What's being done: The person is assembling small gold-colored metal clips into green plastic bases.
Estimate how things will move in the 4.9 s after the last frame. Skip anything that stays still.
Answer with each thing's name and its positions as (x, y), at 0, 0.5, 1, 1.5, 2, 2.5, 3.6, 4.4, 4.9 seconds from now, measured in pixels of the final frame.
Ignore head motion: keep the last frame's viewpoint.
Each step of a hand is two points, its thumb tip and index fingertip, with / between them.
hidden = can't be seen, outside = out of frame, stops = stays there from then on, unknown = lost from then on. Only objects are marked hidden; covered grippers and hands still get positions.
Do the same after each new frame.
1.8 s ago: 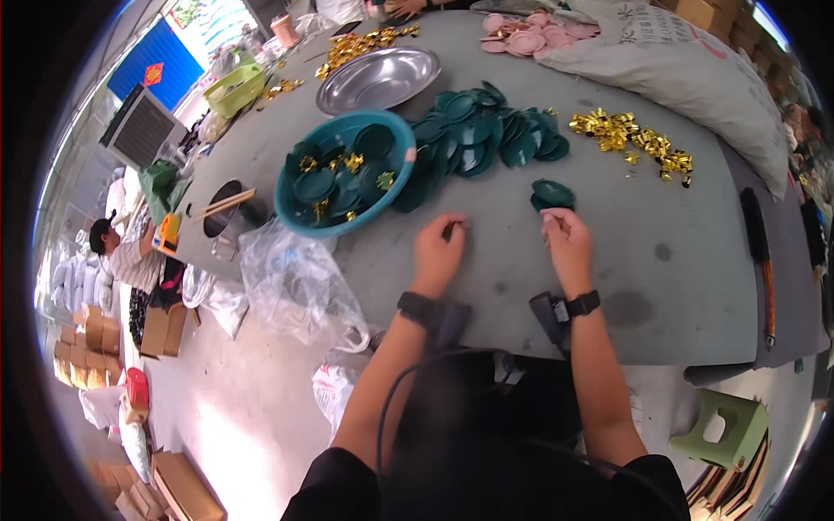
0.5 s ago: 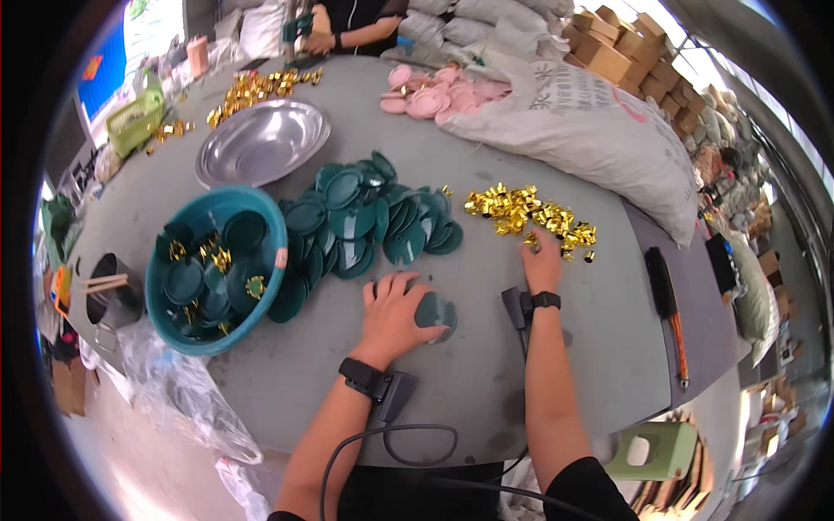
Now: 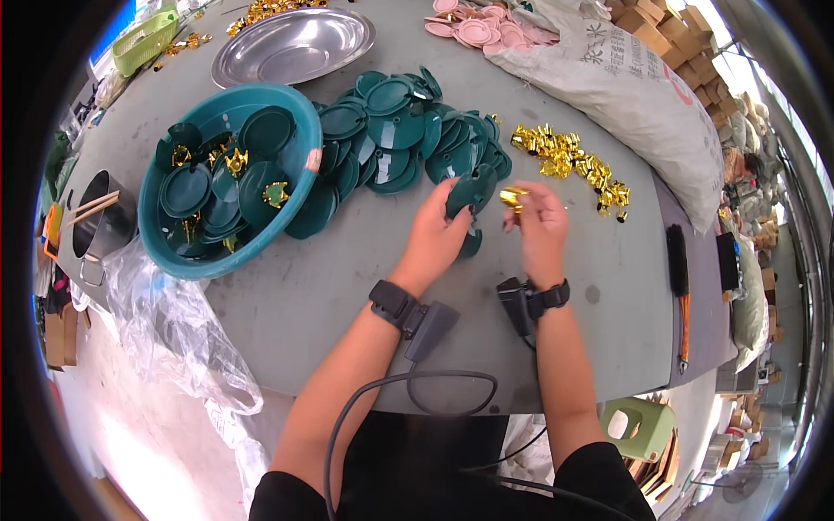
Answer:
green plastic base: (472, 190) (498, 203) (506, 210) (508, 212) (260, 141) hidden hidden hidden hidden
green plastic base: (469, 242) (469, 242) (469, 242) (469, 242) (469, 242) (468, 231) (453, 231) (493, 222) (320, 122)
gold metal clip: (512, 198) (509, 220) (522, 227) (517, 227) (274, 126) (236, 162) hidden hidden hidden
gold metal clip: hidden hidden hidden hidden hidden hidden (497, 242) (508, 232) (332, 107)
left hand: (470, 211)/(470, 186) (485, 231)/(493, 198) (494, 239)/(503, 206) (494, 238)/(503, 203) (274, 153)/(249, 135) (464, 244)/(455, 191) (465, 231)/(451, 185) (486, 239)/(494, 214) (325, 152)/(293, 137)
right hand: (529, 195)/(523, 181) (515, 223)/(509, 216) (527, 229)/(524, 216) (525, 227)/(521, 218) (543, 214)/(535, 207) (536, 181)/(569, 159) (504, 245)/(503, 230) (516, 236)/(516, 228) (565, 223)/(558, 217)

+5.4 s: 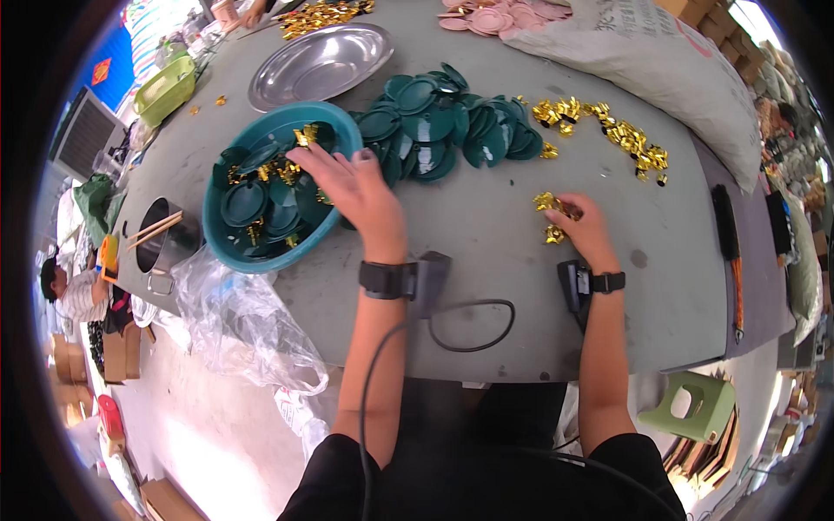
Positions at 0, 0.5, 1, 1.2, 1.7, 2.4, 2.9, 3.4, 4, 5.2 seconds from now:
gold metal clip: (563, 206) (566, 188) (569, 190) (568, 186) (565, 184) (564, 184) (562, 182) (560, 186) (517, 227) (538, 229)
green plastic base: hidden hidden hidden (472, 108) (458, 223) (489, 243) (494, 240) (465, 254) (464, 220) (530, 217)
left hand: (358, 155)/(296, 151) (507, 216)/(504, 165) (503, 156)/(490, 119) (491, 149)/(485, 114) (459, 242)/(489, 212) (501, 278)/(512, 221) (507, 270)/(486, 212) (473, 285)/(484, 248) (474, 237)/(471, 195) (527, 244)/(527, 194)
right hand: (548, 214)/(557, 204) (558, 195)/(570, 181) (560, 192)/(570, 182) (557, 188)/(567, 180) (553, 187)/(562, 179) (553, 185)/(563, 173) (551, 186)/(560, 175) (549, 188)/(558, 175) (512, 249)/(522, 222) (542, 240)/(552, 236)

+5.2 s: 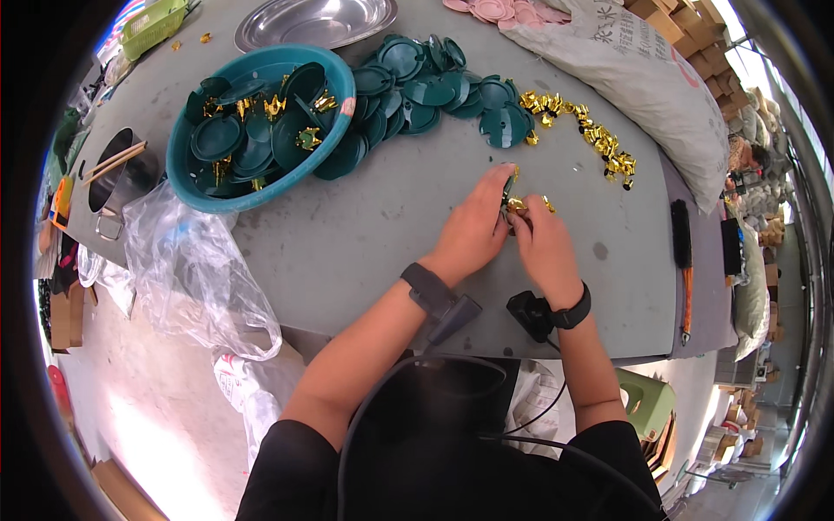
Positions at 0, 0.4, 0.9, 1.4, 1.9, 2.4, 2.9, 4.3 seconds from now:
gold metal clip: (515, 204) (522, 180) (533, 143) (222, 113) stops
gold metal clip: (530, 211) (530, 211) (530, 211) (530, 211) (541, 197) (507, 192) (513, 202) (201, 168)
green plastic base: (507, 193) (508, 168) (509, 132) (220, 127) (220, 127) (220, 127) (220, 127) hidden
green plastic base: hidden hidden (464, 189) (456, 159) (460, 162) (490, 177) (505, 194) (212, 156)
left hand: (501, 218)/(509, 169) (505, 222)/(527, 182) (485, 198)/(481, 161) (472, 174)/(456, 150) (465, 174)/(451, 168) (490, 199)/(491, 161) (490, 210)/(515, 169) (458, 149)/(459, 139)
right hand: (515, 216)/(526, 214) (513, 220)/(512, 223) (523, 149)/(522, 149) (505, 151)/(514, 135) (525, 202)/(540, 191) (506, 196)/(503, 167) (512, 205)/(503, 196) (416, 96)/(398, 85)

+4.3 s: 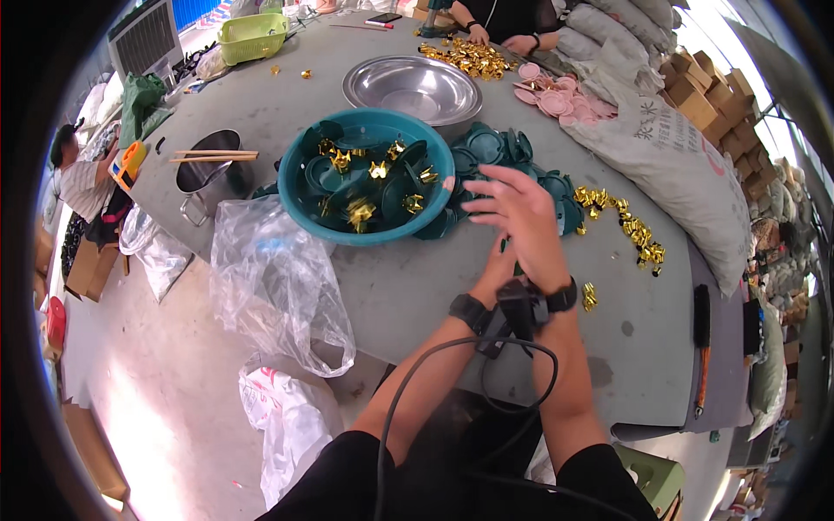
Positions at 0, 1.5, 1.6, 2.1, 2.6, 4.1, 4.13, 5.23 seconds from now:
gold metal clip: (589, 297) (545, 295) (552, 299) (548, 283) (552, 275) (376, 134) (381, 136) (399, 132)
green plastic base: hidden (529, 257) (531, 258) (539, 252) (543, 264) (373, 147) (380, 148) (395, 142)
gold metal clip: hidden (564, 305) (569, 306) (566, 290) (571, 293) (552, 277) (553, 278) (577, 274)
left hand: (524, 233)/(524, 224) (525, 234)/(539, 234) (526, 235)/(540, 234) (551, 257)/(552, 239) (563, 284)/(560, 245) (372, 127)/(340, 108) (373, 129)/(340, 104) (556, 237)/(555, 215)
right hand: (512, 190)/(496, 176) (546, 303)/(546, 296) (553, 301)/(552, 295) (554, 271)/(551, 268) (562, 279)/(558, 273) (549, 271)/(543, 266) (550, 270)/(546, 264) (568, 269)/(569, 265)

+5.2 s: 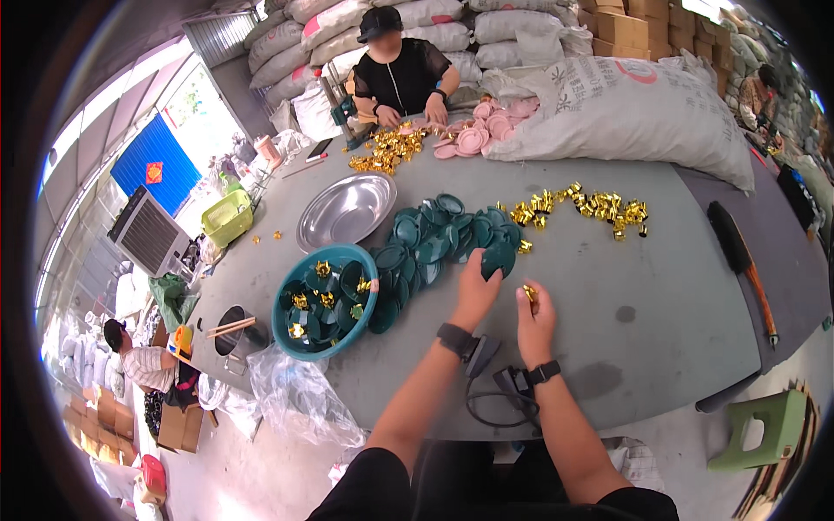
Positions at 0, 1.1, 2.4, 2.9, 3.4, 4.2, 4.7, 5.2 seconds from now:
green plastic base: (496, 260) (485, 299) (345, 286) (306, 307) stops
gold metal clip: (529, 293) (500, 302) (364, 284) (302, 300) stops
gold metal clip: hidden hidden (482, 287) (482, 287) (508, 275) (510, 296) (507, 297) (505, 303)
left hand: (498, 270)/(486, 252) (486, 314)/(483, 286) (362, 301)/(344, 276) (425, 334)/(413, 307) (459, 248)/(437, 232) (512, 305)/(500, 289) (505, 300)/(507, 279) (507, 309)/(509, 289)
right hand: (518, 294)/(523, 288) (490, 308)/(496, 294) (509, 294)/(492, 296) (493, 303)/(508, 276) (502, 274)/(509, 269) (516, 302)/(522, 283) (516, 306)/(521, 287) (526, 299)/(521, 299)

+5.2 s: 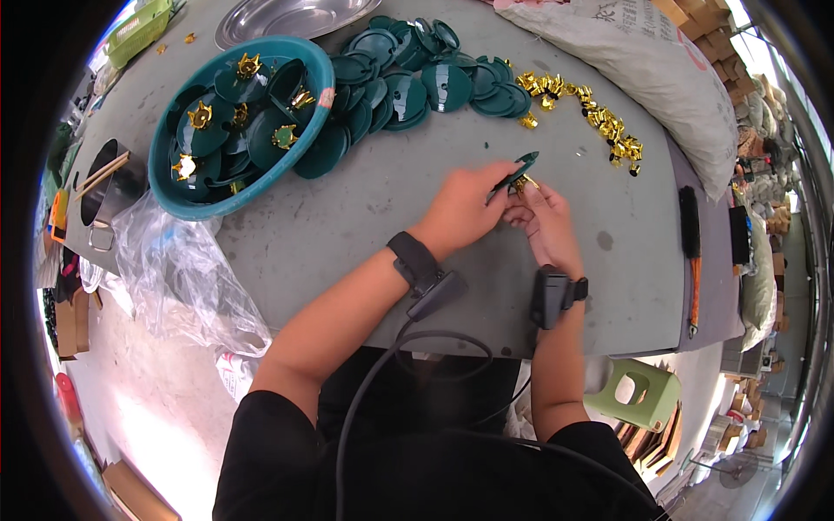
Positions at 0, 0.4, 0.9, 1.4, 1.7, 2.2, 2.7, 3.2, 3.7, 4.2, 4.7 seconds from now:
gold metal clip: (528, 121) (528, 121) (524, 152) (519, 187) (525, 206) (531, 208) (526, 199) (529, 187) (516, 182) (519, 179) (509, 182)
gold metal clip: (521, 184) (465, 131) (466, 132) (464, 135) stops
green plastic base: (513, 176) (464, 145) (468, 146) (457, 147) (449, 147) stops
small stack of green plastic bases: hidden (494, 94) (493, 93) (508, 148) (510, 153) (524, 150) (484, 157) (497, 193) (494, 189) (487, 186) (488, 178)
left hand: (503, 188)/(515, 164) (455, 139)/(453, 113) (462, 145)/(460, 130) (487, 170)/(494, 138) (503, 169)/(499, 158) (498, 149)/(514, 148) (504, 153)/(492, 126) (503, 170)/(517, 164) (497, 168)/(510, 160) (487, 159)/(503, 153) (495, 171)/(503, 151)
right hand: (529, 184)/(514, 181) (541, 140)/(552, 130) (487, 112)/(506, 94) (513, 164)/(513, 159) (526, 174)/(525, 172) (525, 182)/(532, 176) (505, 192)/(510, 187) (540, 168)/(547, 147) (535, 165)/(539, 144) (528, 167)/(520, 167) (519, 166)/(507, 172)

